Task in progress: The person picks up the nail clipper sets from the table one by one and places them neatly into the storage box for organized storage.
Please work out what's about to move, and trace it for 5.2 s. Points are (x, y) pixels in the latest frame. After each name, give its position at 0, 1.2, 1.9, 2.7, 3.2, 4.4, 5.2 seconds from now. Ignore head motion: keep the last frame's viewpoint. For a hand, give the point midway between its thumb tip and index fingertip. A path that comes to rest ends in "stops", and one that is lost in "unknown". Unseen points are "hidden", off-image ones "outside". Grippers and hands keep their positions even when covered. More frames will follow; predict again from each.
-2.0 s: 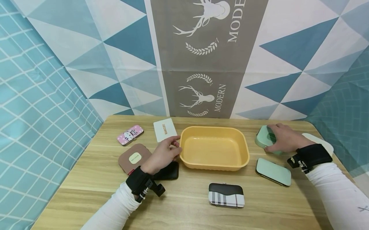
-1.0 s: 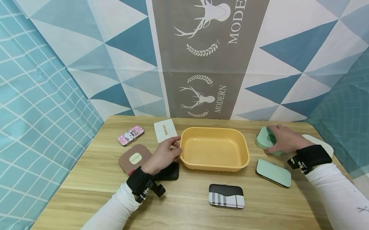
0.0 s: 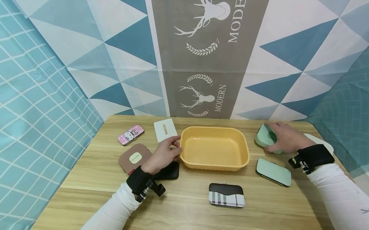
mint green square nail clipper box: (268, 137) (261, 130) (250, 130) (239, 132) (232, 135) (225, 144) (225, 148)
right hand: (264, 136) (257, 129) (246, 130) (234, 132) (226, 136) (219, 145) (220, 148)

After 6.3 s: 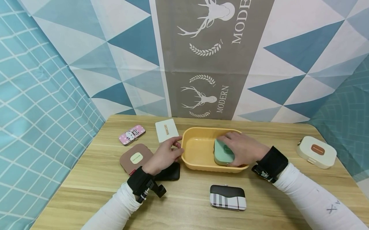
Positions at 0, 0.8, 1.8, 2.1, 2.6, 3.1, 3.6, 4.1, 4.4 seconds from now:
right hand: (220, 152) (219, 153) (221, 153) (221, 154) (223, 152) (225, 148) (231, 143) (239, 139) (244, 137)

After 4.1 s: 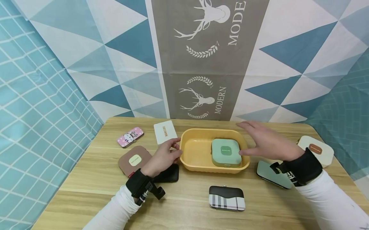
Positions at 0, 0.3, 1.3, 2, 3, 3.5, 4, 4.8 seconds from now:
right hand: (237, 139) (241, 138) (260, 135) (275, 134) (292, 136) (298, 139) (303, 142) (307, 146)

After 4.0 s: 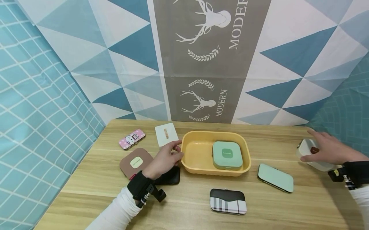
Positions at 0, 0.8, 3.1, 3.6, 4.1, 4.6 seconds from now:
right hand: (305, 145) (308, 149) (309, 152) (309, 152) (307, 149) (307, 147)

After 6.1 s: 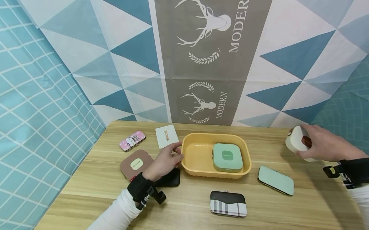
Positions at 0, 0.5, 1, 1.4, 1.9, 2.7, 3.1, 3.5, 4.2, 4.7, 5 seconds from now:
cream nail clipper box with brown label: (301, 142) (297, 140) (293, 137) (289, 135) (283, 131) (272, 130) (266, 129) (259, 128) (246, 129) (236, 130) (230, 131)
right hand: (298, 141) (288, 141) (283, 139) (282, 136) (275, 135) (268, 132) (261, 135) (254, 135) (242, 130) (232, 132) (227, 131)

